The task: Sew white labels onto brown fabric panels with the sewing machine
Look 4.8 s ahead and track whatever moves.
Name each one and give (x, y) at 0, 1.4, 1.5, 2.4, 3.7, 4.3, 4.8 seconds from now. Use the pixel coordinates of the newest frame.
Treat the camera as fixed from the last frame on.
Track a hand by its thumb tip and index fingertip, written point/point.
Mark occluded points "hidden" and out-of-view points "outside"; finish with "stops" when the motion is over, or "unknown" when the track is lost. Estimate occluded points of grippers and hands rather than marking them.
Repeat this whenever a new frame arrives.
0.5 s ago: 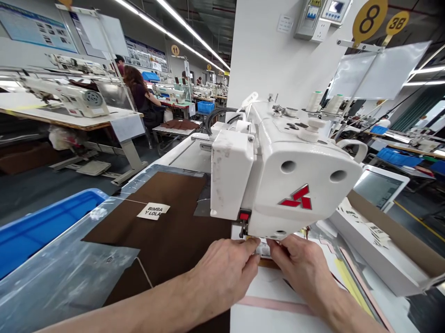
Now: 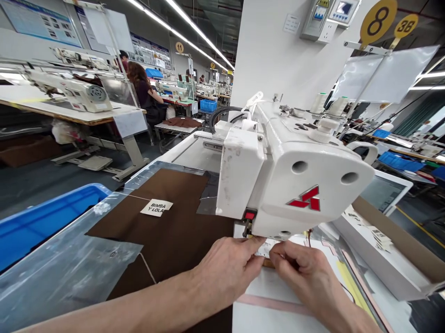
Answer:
left hand: (255, 257)/(269, 255) (248, 258)/(240, 270) (249, 258)/(241, 270) (250, 258)/(241, 269) (252, 258)/(261, 255) (250, 253)/(249, 266) (249, 256)/(254, 263)
right hand: (281, 259)/(278, 271) (275, 242)/(273, 248) (274, 242)/(273, 250) (272, 241)/(273, 247) (274, 243)/(272, 245) (273, 242)/(273, 245) (274, 242)/(275, 248)

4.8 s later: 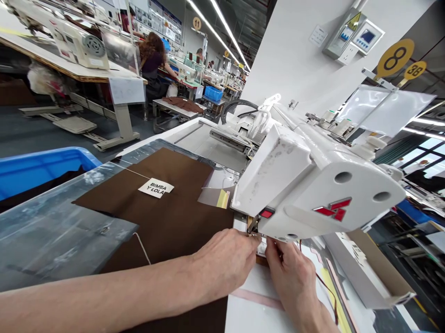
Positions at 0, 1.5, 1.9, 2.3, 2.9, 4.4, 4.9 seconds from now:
brown fabric panel with white label: hidden (235, 308) (245, 297) (253, 296) (254, 288) (262, 293) (232, 325)
left hand: (248, 252)/(252, 259) outside/(233, 320) outside/(228, 290) (235, 332)/(243, 278) (245, 279)/(256, 247) outside/(244, 292) outside
right hand: (273, 242)/(271, 248) outside/(256, 320) outside/(266, 320) (285, 327)/(275, 298) (280, 300)/(280, 274) outside/(283, 319) (255, 329)/(241, 315)

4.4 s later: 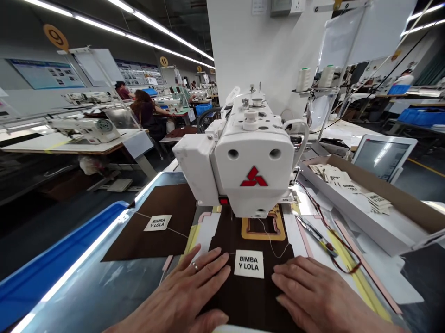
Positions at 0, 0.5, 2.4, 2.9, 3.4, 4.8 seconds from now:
brown fabric panel with white label: (250, 268) (231, 297) outside outside (178, 323) (178, 325)
metal thread snips on a cord: (316, 236) (316, 236) (332, 253) (288, 283) (227, 325) (226, 311)
left hand: (218, 317)/(235, 271) outside/(213, 325) outside (146, 319)/(158, 315) (149, 316)/(178, 294) (179, 325)/(181, 318)
right hand: (284, 297)/(269, 284) (250, 296)/(239, 289) (337, 279)/(325, 261) unknown

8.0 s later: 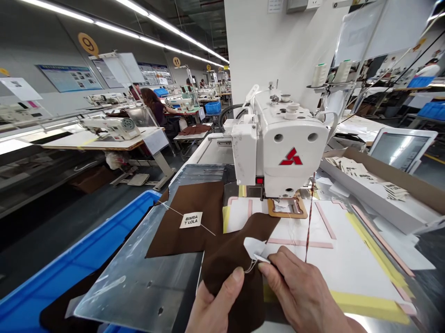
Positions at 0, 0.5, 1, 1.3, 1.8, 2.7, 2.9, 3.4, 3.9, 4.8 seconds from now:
brown fabric panel with white label: hidden hidden (242, 266) (244, 264) (245, 262) (244, 262) (246, 266) (246, 262) (211, 240) (283, 284)
metal thread snips on a cord: (270, 262) (326, 255) (341, 264) stops
right hand: (267, 266)/(272, 280) (319, 261)/(319, 256) (270, 273)/(264, 279) (286, 283)/(299, 306) (279, 280)/(277, 289) (272, 267)/(268, 277) (278, 279)/(277, 288) (267, 267)/(267, 269) (289, 245)/(277, 241) (288, 282)/(274, 256)

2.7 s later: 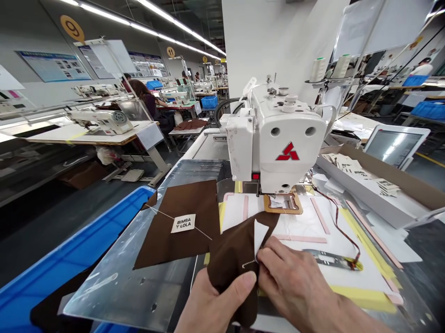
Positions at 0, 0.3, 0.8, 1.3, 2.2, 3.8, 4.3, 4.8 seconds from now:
brown fabric panel with white label: (183, 223) (183, 223) (183, 223) (183, 223) (183, 223) (183, 223) (182, 242) (157, 242)
brown fabric panel with white label: (238, 257) (240, 261) (241, 257) (206, 236) (277, 278) (277, 253) (276, 264) (273, 278)
left hand: (251, 264)/(247, 285) (242, 262)/(240, 282) (240, 258)/(244, 271) (221, 248)/(216, 248) (237, 268)/(235, 276) (215, 280)/(233, 280) (242, 255)/(237, 270) unknown
right hand: (266, 262)/(262, 272) (272, 274)/(272, 283) (261, 263)/(261, 265) (284, 241)/(272, 236) (282, 276)/(269, 251) (267, 262)/(261, 263) (269, 259)/(271, 270) (336, 233)/(330, 226)

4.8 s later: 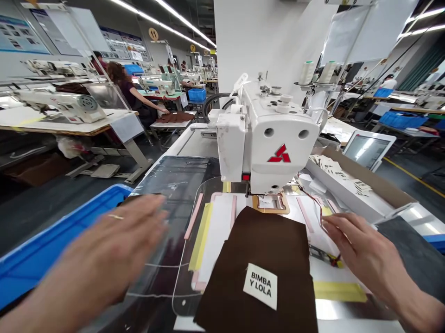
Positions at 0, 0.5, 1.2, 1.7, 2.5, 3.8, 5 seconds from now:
brown fabric panel with white label: (143, 251) (111, 250) stops
brown fabric panel with white label: (261, 280) (290, 278) (290, 277) (295, 277) (291, 277) (297, 276) (303, 285)
metal thread snips on a cord: (324, 255) (336, 255) (318, 263) (375, 235) (294, 264) (314, 268) (374, 256)
right hand: (322, 234)/(316, 226) (326, 256)/(325, 247) (318, 270)/(313, 259) (351, 239)/(356, 243) (286, 266)/(300, 277) (305, 283)/(324, 278) (359, 266)/(388, 296)

